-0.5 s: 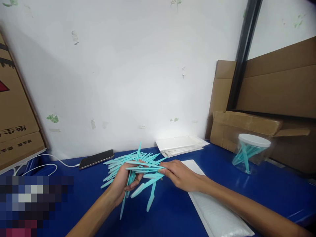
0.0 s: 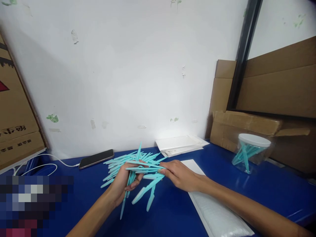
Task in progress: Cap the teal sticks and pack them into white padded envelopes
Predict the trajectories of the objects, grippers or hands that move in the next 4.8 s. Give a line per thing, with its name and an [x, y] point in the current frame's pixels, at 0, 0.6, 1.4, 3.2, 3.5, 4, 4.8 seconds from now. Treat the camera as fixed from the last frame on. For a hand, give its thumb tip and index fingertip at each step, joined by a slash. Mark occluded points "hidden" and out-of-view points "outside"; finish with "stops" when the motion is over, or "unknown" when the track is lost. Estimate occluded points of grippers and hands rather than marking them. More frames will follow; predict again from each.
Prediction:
bunch of teal sticks: [141, 171] [142, 180] [146, 184] [140, 169] [139, 168] [141, 168] [139, 167]
white padded envelope: [181, 142] [181, 142] [181, 142] [181, 142] [179, 142] [180, 142] [176, 136]
left hand: [143, 164]/[147, 166] [146, 161]/[151, 173] [161, 183]/[154, 189] [151, 165]/[145, 177] [150, 162]/[143, 176] [152, 164]/[143, 177] [150, 162]/[141, 175]
right hand: [159, 170]/[167, 177] [159, 177]/[169, 184] [157, 180]/[159, 162] [185, 141]/[188, 138] [190, 140]/[194, 145] [196, 141]/[193, 140] [190, 134]/[191, 131]

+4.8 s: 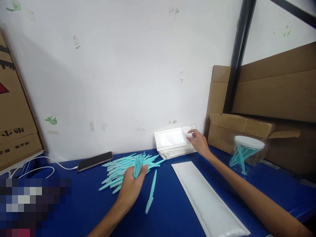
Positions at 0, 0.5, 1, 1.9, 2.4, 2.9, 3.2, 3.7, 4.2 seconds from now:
bunch of teal sticks: [138, 169] [119, 164] [130, 170] [134, 173] [133, 174] [133, 173] [135, 173] [135, 174] [139, 176]
white padded envelope: [174, 138] [188, 189] [164, 216] [164, 217] [163, 217] [162, 217] [163, 218] stops
left hand: [149, 164]/[141, 177] [126, 147]/[125, 162] [137, 153]/[135, 171] [142, 157]/[144, 172] [139, 156]/[138, 168] [141, 156]/[139, 166] [141, 155]/[141, 166] [141, 155]/[142, 166] [148, 157]/[149, 167]
right hand: [188, 136]/[189, 133] [184, 136]/[181, 141] [160, 192]/[159, 201] [154, 194]/[153, 204] [157, 192]/[153, 202] [160, 191]/[152, 203] [159, 193]/[152, 201] [157, 194]/[153, 204] [156, 198]/[154, 206]

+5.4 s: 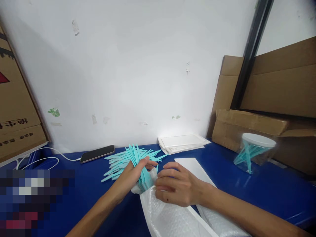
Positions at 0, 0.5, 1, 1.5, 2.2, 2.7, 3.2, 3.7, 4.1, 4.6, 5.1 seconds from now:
bunch of teal sticks: [141, 170] [138, 168] [135, 161] [139, 160] [152, 148] [162, 139] hidden hidden hidden hidden hidden
white padded envelope: [173, 215] [171, 212] [174, 208] [170, 207] [172, 200] [173, 192] [169, 195] [167, 199] [164, 199] [162, 199] [207, 195]
left hand: [150, 157]/[156, 164] [147, 154]/[153, 160] [144, 149]/[153, 154] [154, 159]/[158, 160] unknown
right hand: [157, 186]/[159, 194] [161, 175]/[155, 165] [160, 196]/[148, 186] [160, 199]/[147, 188] [160, 181]/[149, 166] [167, 166]/[158, 154] [161, 166]/[154, 156] [166, 154]/[164, 151] [179, 165]/[166, 158] [171, 169]/[163, 158] [187, 142]/[186, 149]

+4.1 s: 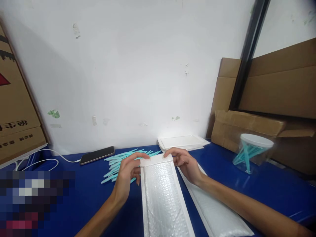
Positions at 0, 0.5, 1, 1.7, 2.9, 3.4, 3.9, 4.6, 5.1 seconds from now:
white padded envelope: [164, 199] [162, 200] [207, 195] [214, 196] stops
single teal stick: [152, 188] [152, 188] [152, 188] [152, 188] [152, 188] [152, 188] [154, 183] [153, 178] [150, 179]
left hand: [145, 161]/[148, 159] [153, 159]/[152, 156] [154, 164]/[156, 165] [154, 168]/[156, 170] [137, 172]/[137, 163] [133, 171]/[134, 166] [156, 182]/[151, 181] [137, 169]/[132, 165] [126, 172]/[132, 168]
right hand: [179, 166]/[166, 159] [171, 170]/[163, 159] [187, 143]/[186, 150] [179, 155]/[184, 162] [178, 149]/[176, 141] [172, 152]/[167, 148] [164, 171]/[157, 164] [164, 178]/[160, 170] [164, 178]/[159, 172]

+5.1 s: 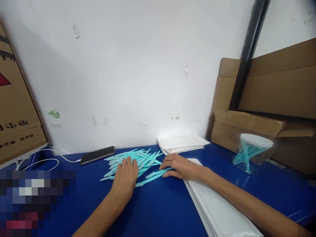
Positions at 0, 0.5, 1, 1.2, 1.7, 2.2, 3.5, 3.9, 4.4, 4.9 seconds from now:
bunch of teal sticks: [126, 163] [121, 164] [119, 164] [116, 166] [144, 160] [145, 163] [143, 185] [144, 190] [140, 190] [136, 159]
left hand: [126, 172]/[133, 168] [124, 173]/[133, 164] [122, 170]/[129, 158] [122, 167]/[127, 157] [140, 167]/[142, 160] [142, 168]/[142, 161] [150, 184]/[152, 177] [152, 191]/[155, 188] [151, 188]/[152, 185] [139, 158]/[139, 156]
right hand: [164, 178]/[159, 171] [164, 178]/[159, 171] [164, 177]/[159, 171] [164, 176]/[159, 170] [166, 157]/[162, 140] [166, 156]/[160, 146] [164, 185]/[164, 179] [163, 185]/[164, 183] [166, 153]/[166, 161] [170, 150]/[165, 149]

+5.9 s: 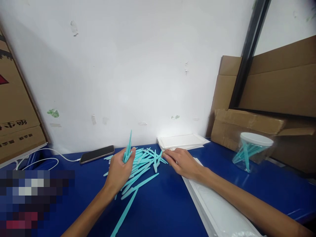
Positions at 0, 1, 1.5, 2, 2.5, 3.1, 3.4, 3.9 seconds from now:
bunch of teal sticks: [127, 156] [114, 159] [122, 177] [139, 164] [144, 155] [145, 151] stops
left hand: [135, 149]/[128, 162] [122, 143]/[118, 157] [122, 134]/[116, 151] [133, 134]/[135, 146] [140, 143]/[143, 148] [141, 145]/[143, 153] [141, 145]/[143, 146] [143, 146]/[142, 143]
right hand: [165, 156]/[162, 158] [164, 158]/[163, 163] [159, 153]/[152, 155] [138, 163]/[140, 175] [143, 154]/[146, 163] [148, 146]/[144, 160] [149, 147]/[148, 165] [150, 146]/[148, 155]

